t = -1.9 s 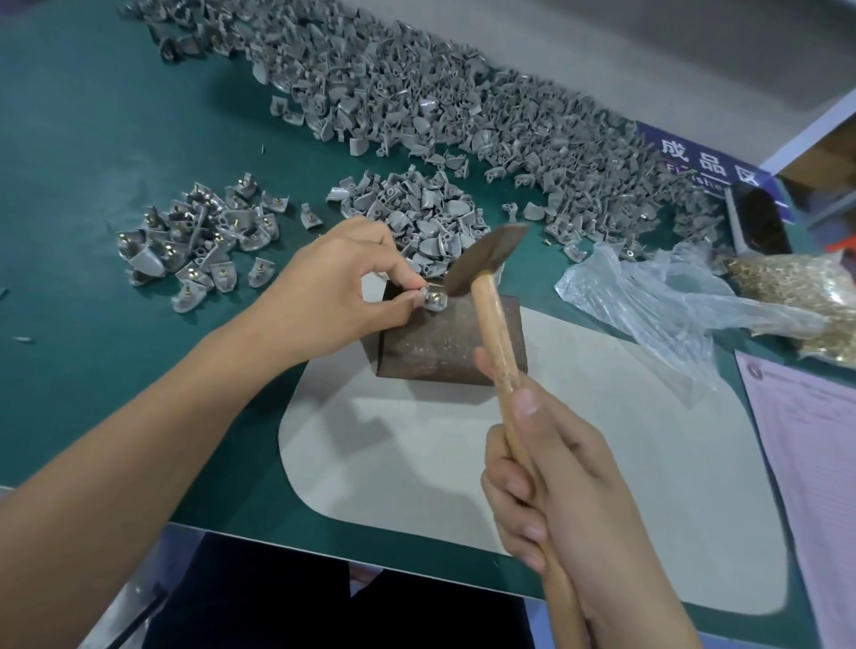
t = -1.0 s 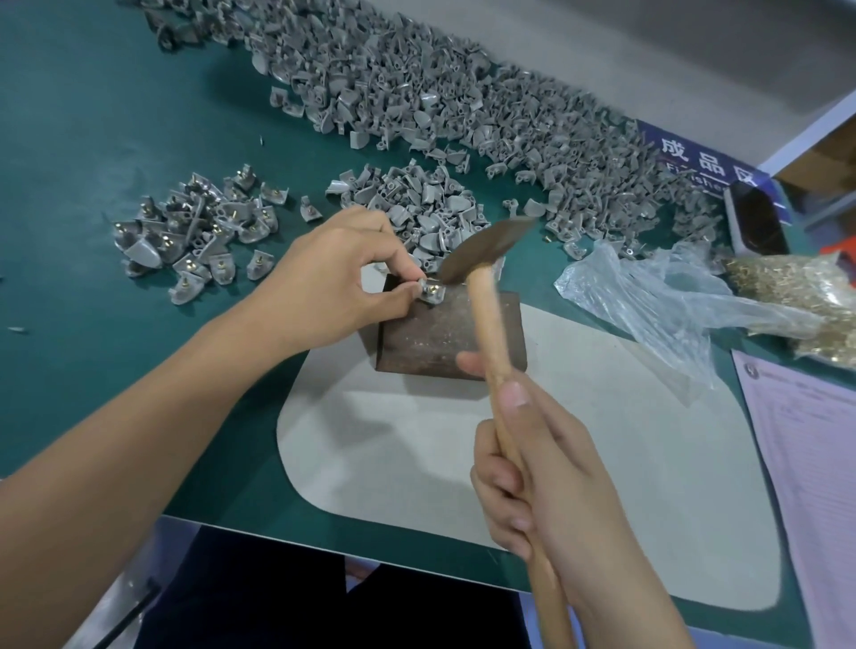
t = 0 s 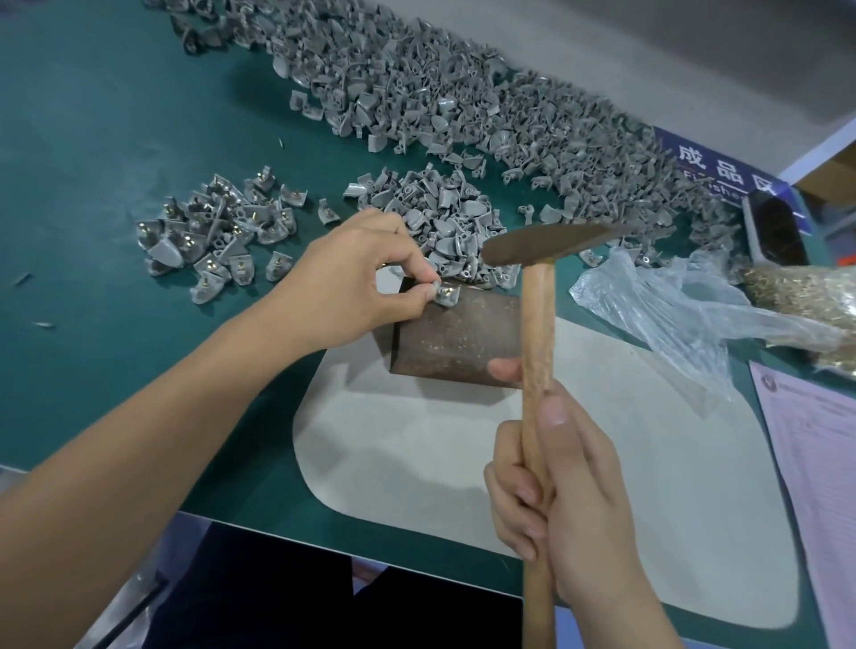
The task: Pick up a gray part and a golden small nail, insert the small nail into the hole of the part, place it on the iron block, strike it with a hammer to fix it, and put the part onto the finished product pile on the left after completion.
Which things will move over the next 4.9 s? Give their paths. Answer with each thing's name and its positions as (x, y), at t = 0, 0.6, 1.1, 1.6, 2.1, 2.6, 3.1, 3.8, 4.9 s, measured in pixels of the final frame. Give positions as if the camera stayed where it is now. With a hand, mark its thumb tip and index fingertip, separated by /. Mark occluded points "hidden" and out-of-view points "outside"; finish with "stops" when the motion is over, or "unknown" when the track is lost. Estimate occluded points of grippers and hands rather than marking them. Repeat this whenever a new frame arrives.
wooden-handled hammer: (538, 371) (517, 384) (495, 380) (498, 378) (497, 377) (507, 379) (508, 384) (603, 413) (580, 405)
small gray plastic part: (447, 296) (451, 302) (450, 304) (441, 298) (440, 297) (448, 300) (441, 295) (448, 299) (302, 275)
left hand: (434, 288)/(430, 282) (437, 294)/(435, 289) (438, 296)/(433, 292) (437, 298)/(433, 292) (436, 295)/(433, 291) (435, 295)/(434, 292) (437, 292)/(436, 288) (437, 296)/(435, 291) (284, 282)/(277, 282)
right hand: (536, 386)/(478, 366) (525, 403)/(472, 386) (507, 390)/(460, 391) (521, 396)/(466, 369) (516, 399)/(462, 372) (506, 386)/(466, 369) (513, 403)/(459, 378) (584, 401)/(574, 408) (371, 260)/(366, 261)

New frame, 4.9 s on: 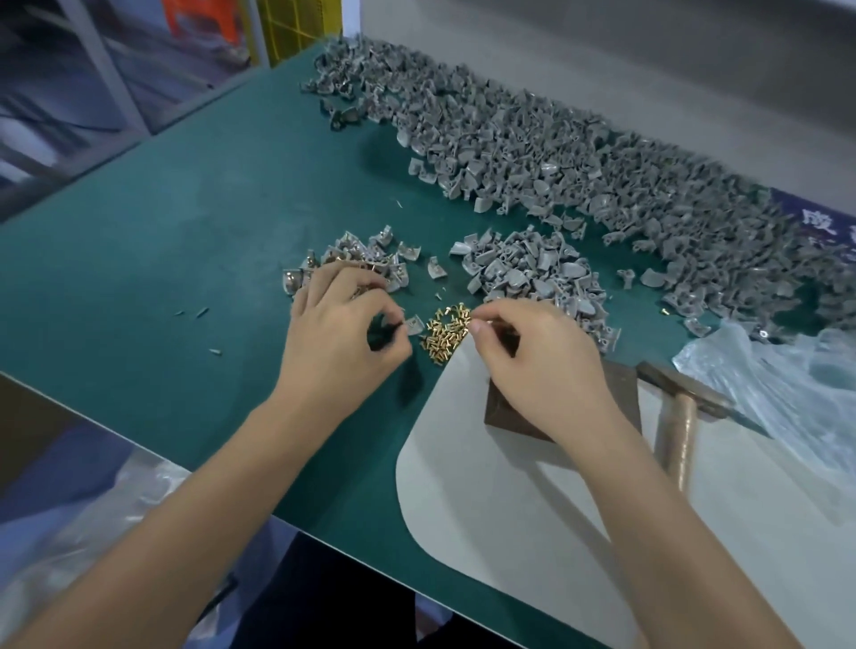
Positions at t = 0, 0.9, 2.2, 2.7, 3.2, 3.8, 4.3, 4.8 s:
small gray plastic part: hidden hidden hidden (537, 331) (545, 279) (556, 302) (570, 304) (574, 317)
left hand: (397, 330)/(391, 330) (433, 329)/(419, 332) (487, 327)/(547, 313) (501, 332)/(539, 327) (535, 280)/(541, 275) (538, 296)/(560, 277) (556, 297)/(572, 287) (567, 322)/(570, 305)
right hand: (478, 318)/(471, 317) (490, 313)/(479, 300) (632, 313)/(613, 334) (624, 314)/(605, 335) (620, 314)/(606, 331) (607, 322)/(616, 317) (605, 321)/(608, 316) (591, 326)/(593, 314)

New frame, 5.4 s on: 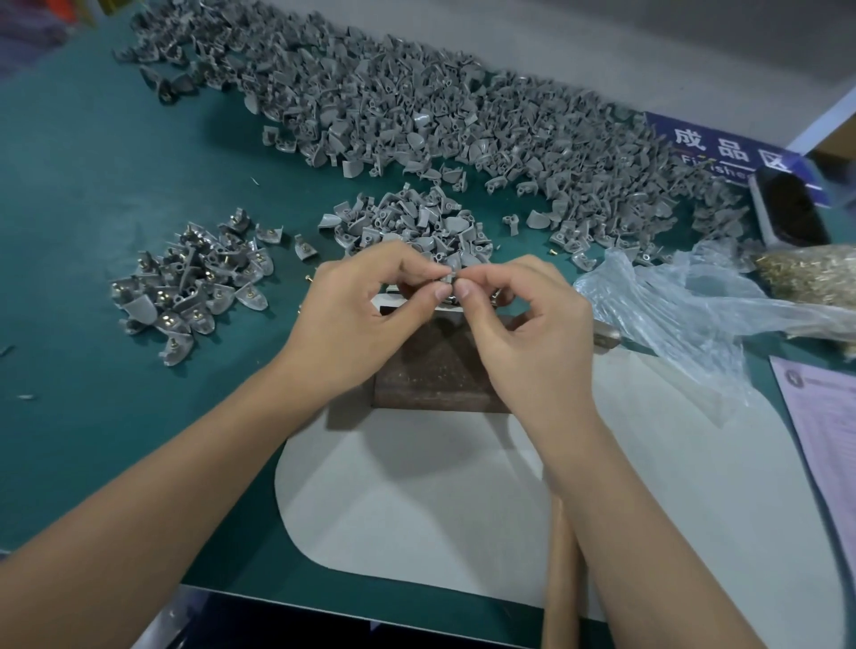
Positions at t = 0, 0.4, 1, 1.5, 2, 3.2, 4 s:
wooden-handled hammer: (564, 488) (564, 488) (564, 488) (574, 442) (643, 423) (525, 429) (528, 433)
small gray plastic part: (448, 280) (447, 278) (450, 286) (455, 319) (456, 321) (456, 324) (449, 324)
small golden nail: (451, 282) (450, 281) (454, 289) (456, 304) (458, 317) hidden hidden
left hand: (438, 286)/(439, 271) (438, 283)/(437, 270) (444, 291)/(448, 276) (449, 314)/(443, 309) stops
right hand: (463, 284)/(459, 280) (462, 283)/(459, 278) (467, 287)/(464, 293) (555, 378)/(587, 364) (616, 348)/(561, 329) (518, 392)/(472, 349) (526, 396)/(474, 362)

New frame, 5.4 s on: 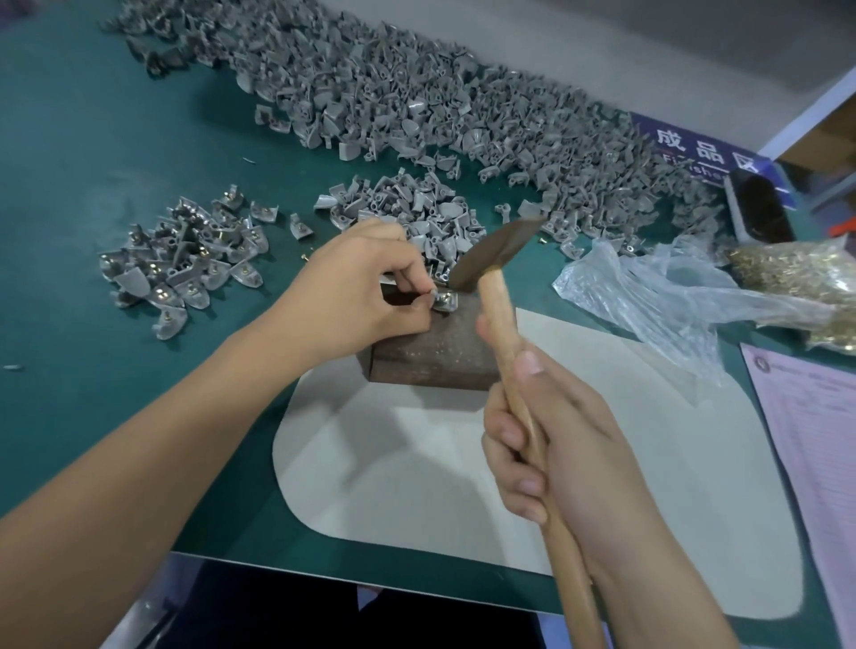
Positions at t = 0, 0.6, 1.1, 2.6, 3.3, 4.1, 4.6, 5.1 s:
wooden-handled hammer: (515, 375) (527, 369) (530, 370) (498, 379) (514, 359) (517, 361) (536, 349) (514, 357)
right hand: (522, 351)/(469, 324) (520, 337)/(469, 327) (528, 341)/(479, 308) (494, 344)/(457, 322) (516, 341)/(465, 313) (514, 339)/(465, 313) (534, 331)/(484, 298) (510, 339)/(465, 310)

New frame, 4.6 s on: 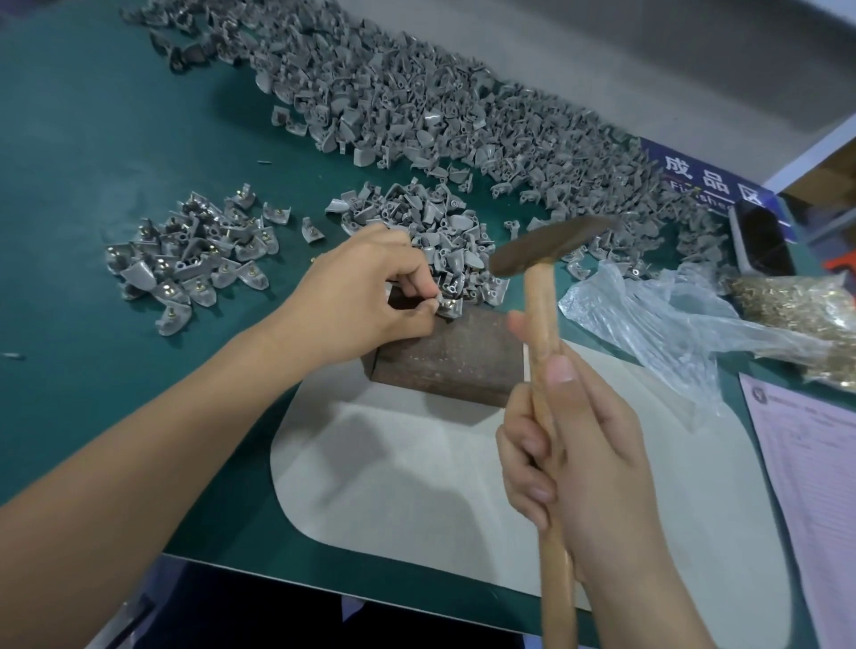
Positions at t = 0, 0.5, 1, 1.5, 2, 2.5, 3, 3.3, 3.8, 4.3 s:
wooden-handled hammer: (546, 371) (522, 378) (524, 380) (536, 374) (510, 392) (512, 387) (525, 380) (532, 375) (518, 380) (504, 389)
right hand: (545, 353)/(496, 316) (520, 359)/(476, 326) (519, 354)/(477, 327) (531, 353)/(485, 318) (511, 351)/(471, 330) (506, 347)/(467, 323) (521, 343)/(481, 319) (529, 337)/(486, 311) (518, 349)/(475, 320) (506, 354)/(464, 332)

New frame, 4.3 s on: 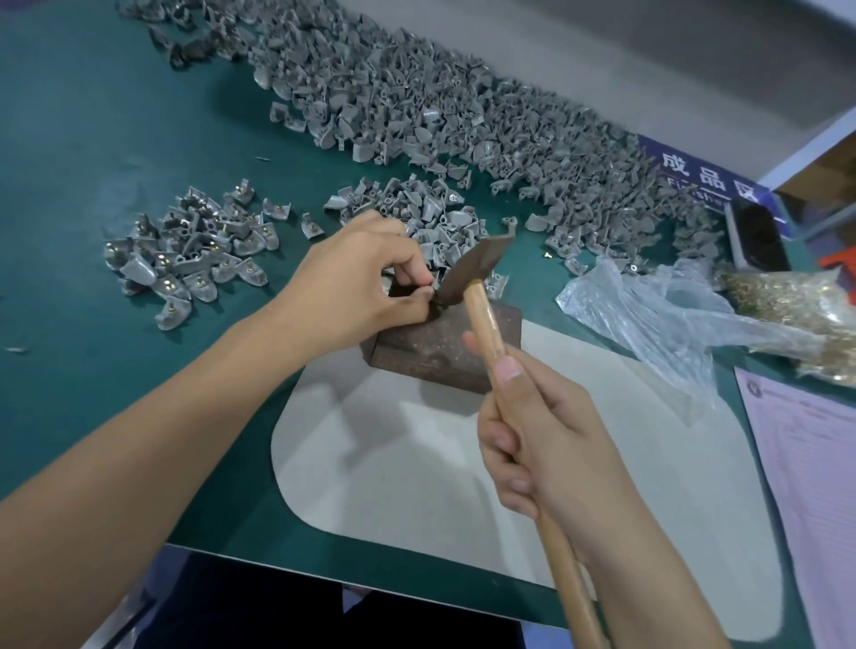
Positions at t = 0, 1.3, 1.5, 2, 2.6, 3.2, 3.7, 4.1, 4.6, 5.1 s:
wooden-handled hammer: (503, 380) (510, 374) (511, 373) (571, 413) (549, 398) stops
small gray plastic part: (436, 294) (442, 294) (438, 294) (378, 230) (212, 265) hidden hidden hidden hidden hidden
left hand: (428, 293)/(424, 292) (426, 291)/(420, 290) (427, 291)/(420, 290) (364, 223)/(363, 232) (209, 268)/(200, 268) (214, 275)/(197, 270) (212, 276)/(193, 240) (274, 233)/(276, 211) (326, 196)/(345, 179) (437, 195)/(443, 168)
right hand: (504, 346)/(463, 325) (506, 339)/(465, 315) (509, 336)/(464, 324) (563, 367)/(559, 387) (297, 278)/(293, 260) (286, 278)/(319, 228) (315, 289)/(301, 273) (306, 277)/(322, 277) (348, 197)/(340, 231) (497, 230)/(501, 223)

